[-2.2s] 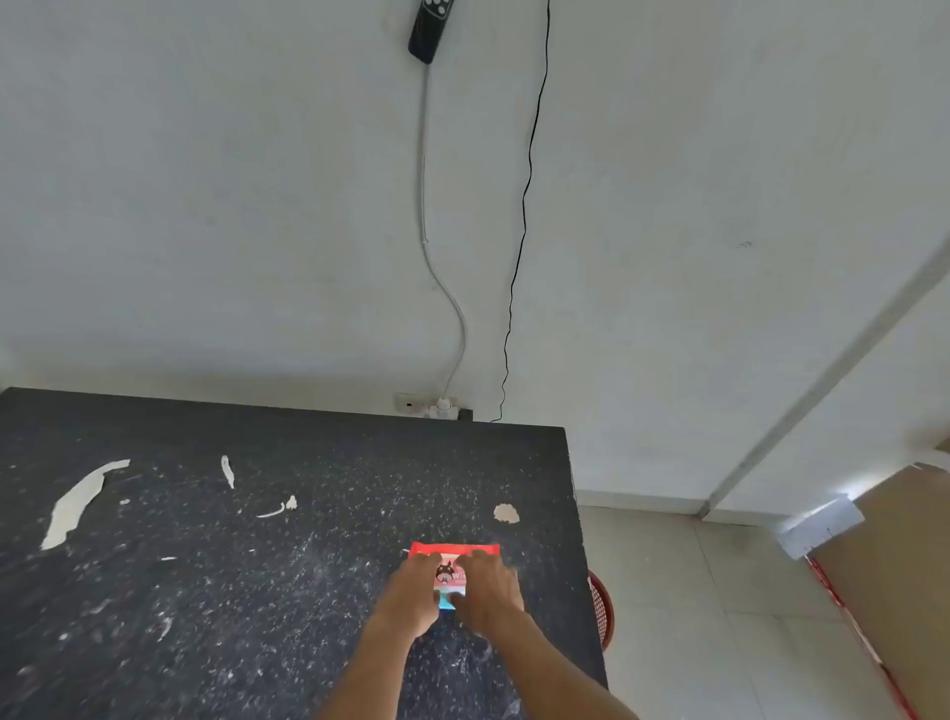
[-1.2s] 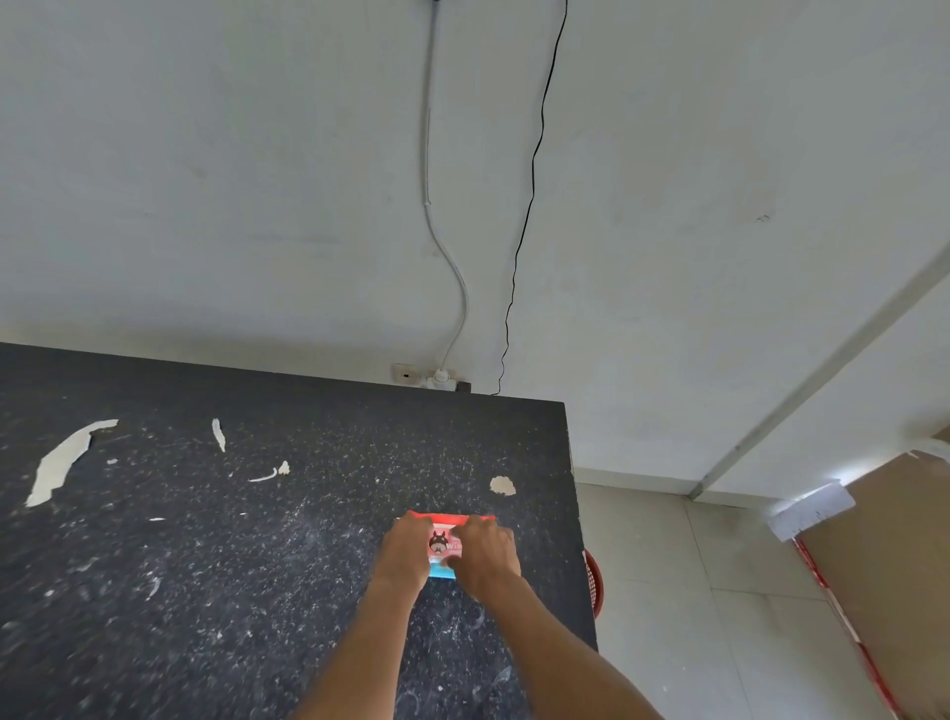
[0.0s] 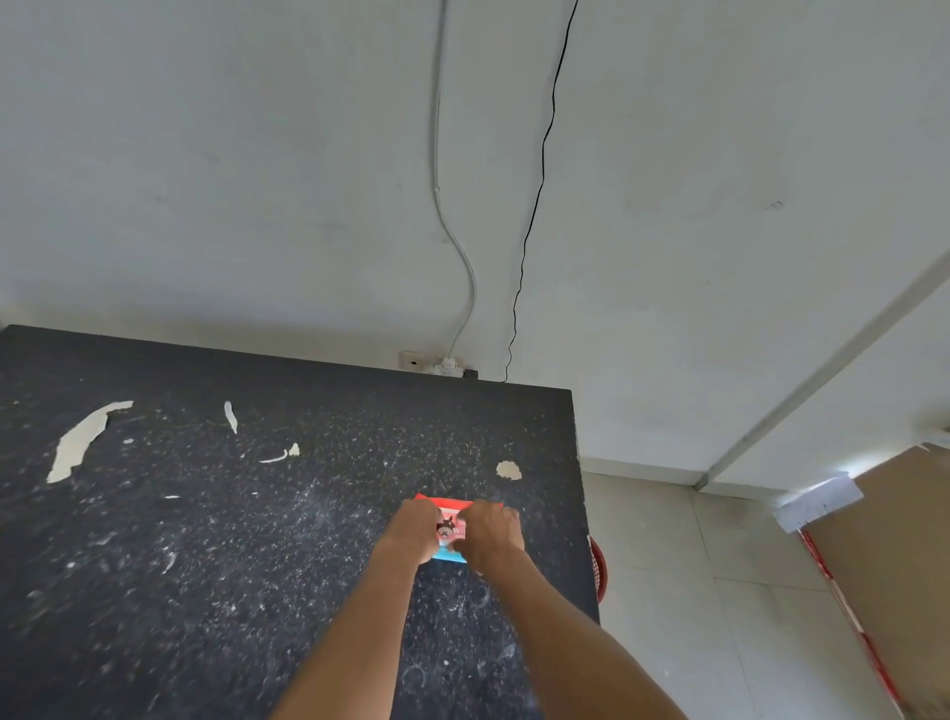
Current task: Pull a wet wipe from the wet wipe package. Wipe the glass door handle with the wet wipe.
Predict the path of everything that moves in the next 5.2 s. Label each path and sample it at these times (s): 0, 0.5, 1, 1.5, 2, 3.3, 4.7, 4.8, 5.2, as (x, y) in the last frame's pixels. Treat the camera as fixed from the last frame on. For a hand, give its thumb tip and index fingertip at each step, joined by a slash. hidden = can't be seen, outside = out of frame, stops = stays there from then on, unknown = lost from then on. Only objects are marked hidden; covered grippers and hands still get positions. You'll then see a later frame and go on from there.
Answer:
red and blue wet wipe package: (451, 530) (452, 530) (461, 535) (461, 537) (464, 536) (455, 533) (460, 555) stops
white wet wipe: hidden hidden hidden hidden (497, 499) (500, 590) outside outside hidden
left hand: (429, 528)/(436, 515) (432, 521)/(430, 506) (431, 523)/(430, 493) (432, 520)/(436, 495) (436, 524)/(437, 507) (433, 557)/(446, 521) (421, 5)/outside outside outside
right hand: (461, 535)/(465, 519) (460, 531)/(467, 520) (460, 512)/(466, 502) (475, 521)/(474, 505) (508, 489)/(508, 494) (483, 544)/(474, 519) outside/(893, 3) outside unknown

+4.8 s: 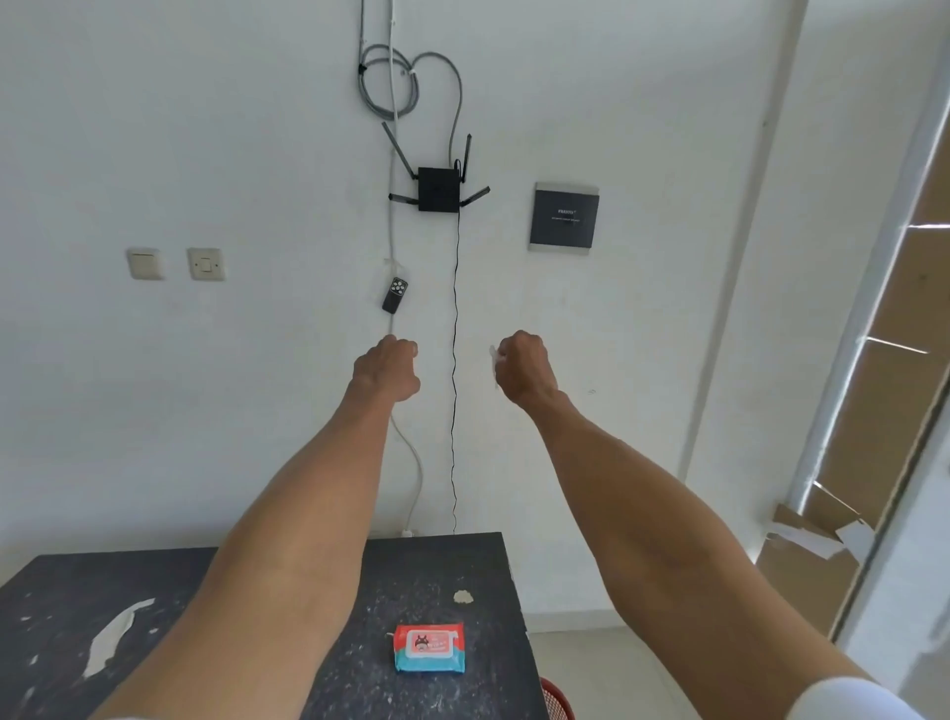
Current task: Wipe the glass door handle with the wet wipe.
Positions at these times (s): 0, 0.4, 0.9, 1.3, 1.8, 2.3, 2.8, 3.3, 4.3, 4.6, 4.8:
white wet wipe: (496, 361) (523, 362) (711, 369) outside outside outside outside outside outside outside outside
left hand: (406, 380)/(410, 349) (416, 370)/(421, 343) (592, 371)/(594, 342) (944, 430)/(929, 395) outside outside outside outside outside outside outside
right hand: (503, 352)/(513, 375) (533, 347)/(536, 359) (738, 356)/(723, 369) outside outside outside outside outside outside outside outside

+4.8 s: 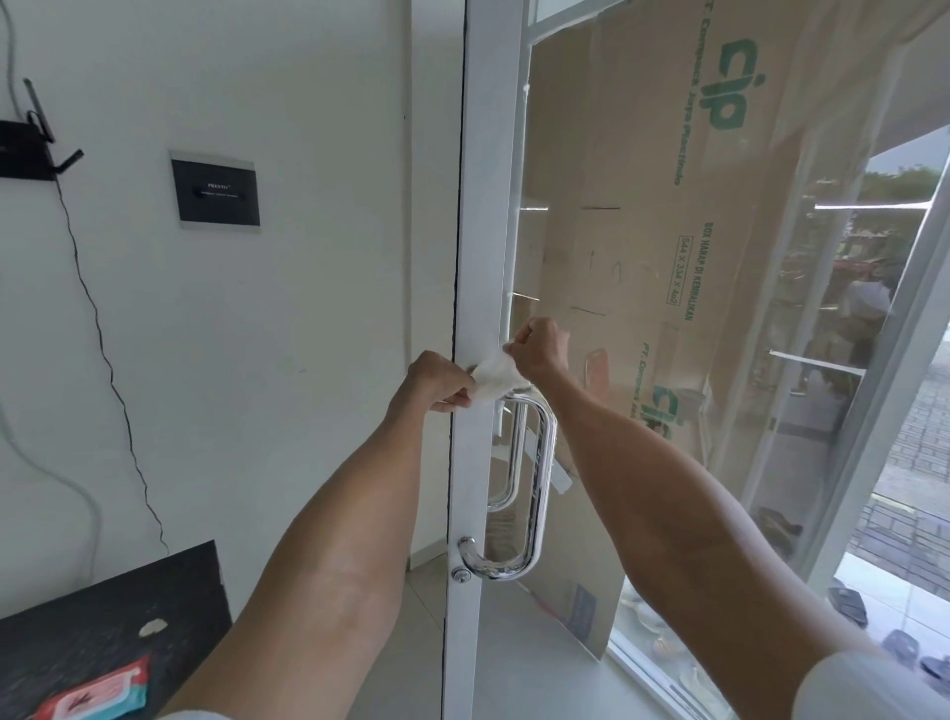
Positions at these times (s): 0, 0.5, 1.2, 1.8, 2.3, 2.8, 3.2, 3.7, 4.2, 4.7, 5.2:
white wet wipe: (496, 376) (483, 395) (496, 385) (489, 379) (486, 381) (505, 385) (483, 376) (501, 382) (533, 391) (524, 388) (549, 406)
left hand: (473, 393)/(469, 391) (459, 389)/(464, 386) (461, 367)/(459, 344) (460, 363)/(471, 352) (462, 360)/(462, 350) (454, 361)/(455, 339) (447, 396)/(451, 353) (456, 402)/(464, 377) (469, 399)/(484, 378) (474, 394)/(484, 370) (477, 398)/(484, 372)
right hand: (507, 350)/(514, 349) (474, 373)/(500, 371) (501, 402)/(505, 385) (490, 396)/(486, 378) (486, 389)/(493, 386) (500, 396)/(505, 381) (483, 387)/(489, 382) (503, 389)/(506, 382) (527, 402)/(532, 378) (523, 399)/(524, 378) (536, 416)/(552, 416)

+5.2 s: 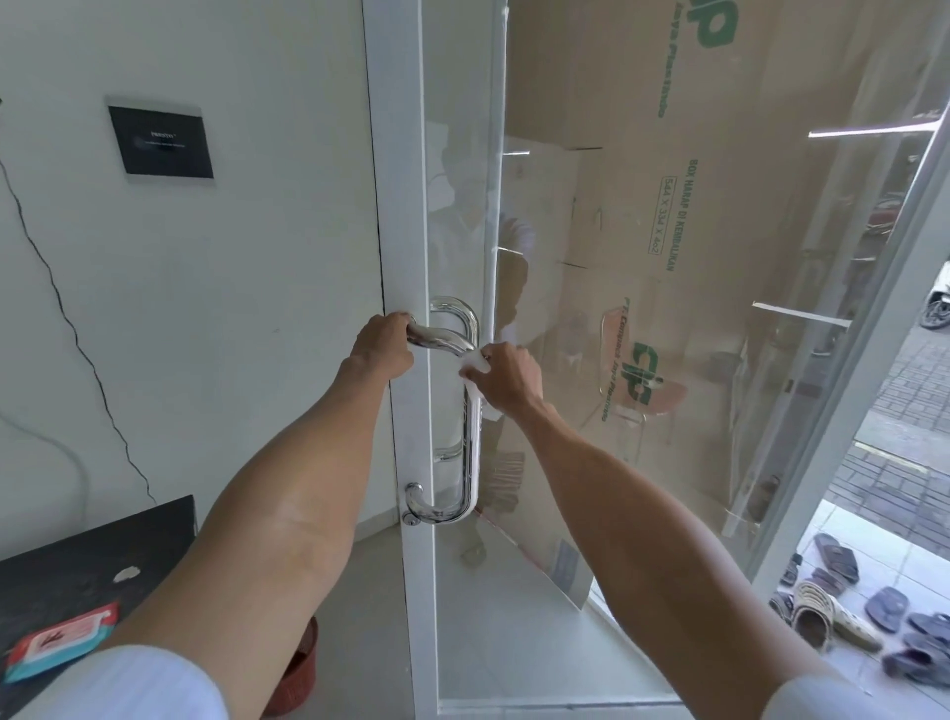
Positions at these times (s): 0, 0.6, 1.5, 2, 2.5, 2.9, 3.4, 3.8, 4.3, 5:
white wet wipe: (475, 361) (472, 379) (475, 370) (477, 396) (478, 383) (477, 378) (476, 414) (474, 380) (475, 377) (475, 395)
left hand: (394, 353)/(408, 326) (394, 361)/(401, 314) (394, 377)/(396, 315) (391, 417)/(393, 368) (400, 423)/(401, 376) (400, 422)/(402, 374) (392, 417)/(398, 369) (387, 421)/(384, 371) (397, 422)/(404, 377) (403, 408)/(414, 368)
right hand: (460, 372)/(479, 372) (459, 385)/(480, 389) (461, 373)/(479, 380) (464, 400)/(478, 400) (465, 389)/(481, 386) (465, 380)/(479, 381) (460, 418)/(478, 416) (458, 381)/(474, 384) (458, 379)/(479, 370) (461, 397)/(478, 396)

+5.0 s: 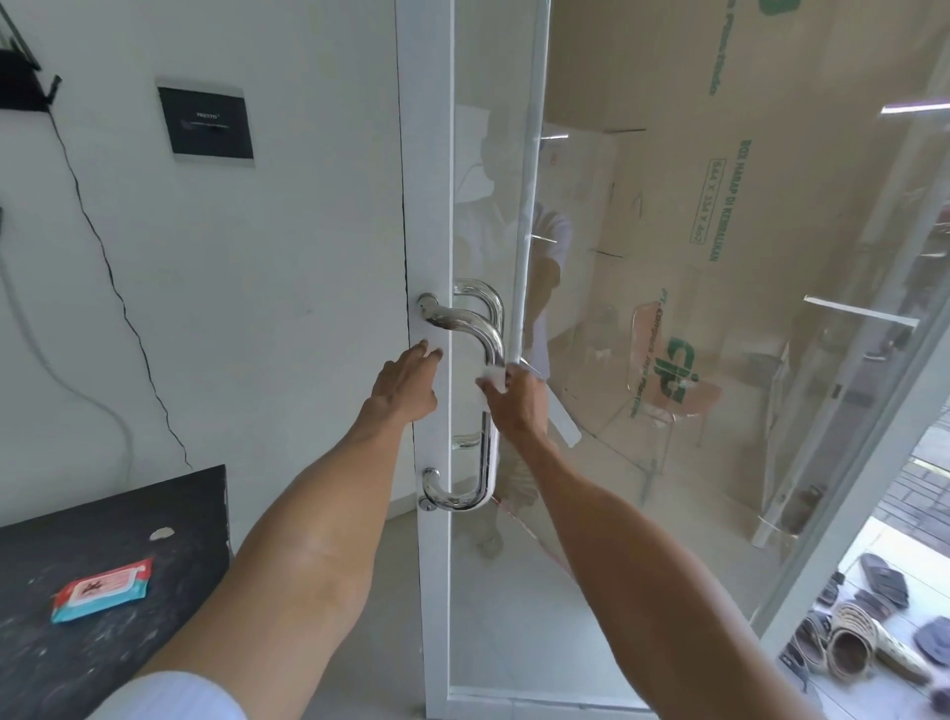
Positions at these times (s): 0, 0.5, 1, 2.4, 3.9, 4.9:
white wet wipe: (494, 379) (494, 394) (494, 365) (493, 373) (500, 435) (496, 454)
left hand: (421, 388)/(434, 348) (423, 353)/(445, 311) (440, 347)/(452, 309) (503, 366)/(485, 365) (499, 413)/(476, 394) (496, 434)/(491, 450)
right hand: (480, 379)/(498, 380) (477, 397)/(497, 397) (478, 366)/(498, 370) (477, 322)/(492, 332) (477, 345)/(490, 336) (476, 344)/(490, 338)

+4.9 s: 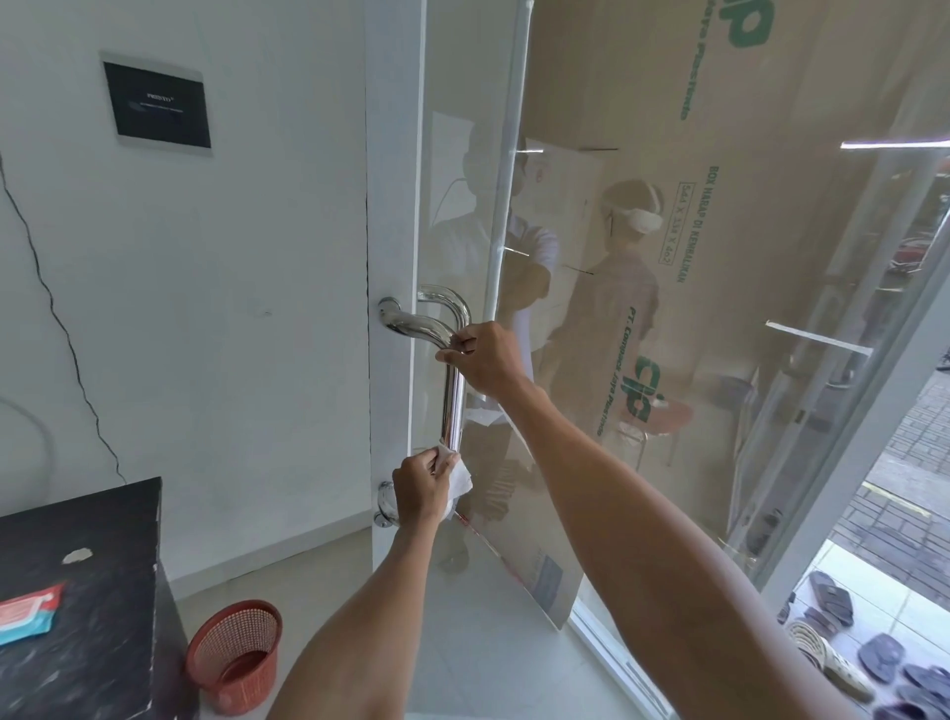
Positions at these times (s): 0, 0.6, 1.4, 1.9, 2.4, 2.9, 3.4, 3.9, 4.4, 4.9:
white wet wipe: (454, 475) (455, 506) (454, 474) (462, 402) (456, 399) (453, 399) (452, 428) (453, 398) (461, 405) (450, 466)
left hand: (455, 454)/(450, 471) (450, 482)/(446, 492) (441, 486)/(447, 465) (470, 400)/(450, 393) (451, 409)/(453, 403) (437, 367)/(431, 356) (444, 334)/(445, 344) (452, 353)/(449, 354) (455, 396)/(448, 393) (450, 418)/(442, 410)
right hand: (436, 356)/(452, 350) (436, 357)/(452, 350) (436, 355)/(453, 356) (438, 355)/(452, 358) (453, 390)/(475, 393) (471, 376)/(478, 378) (445, 429)/(460, 414) (445, 397)/(455, 402) (452, 394)/(457, 411) (442, 461)/(452, 467)

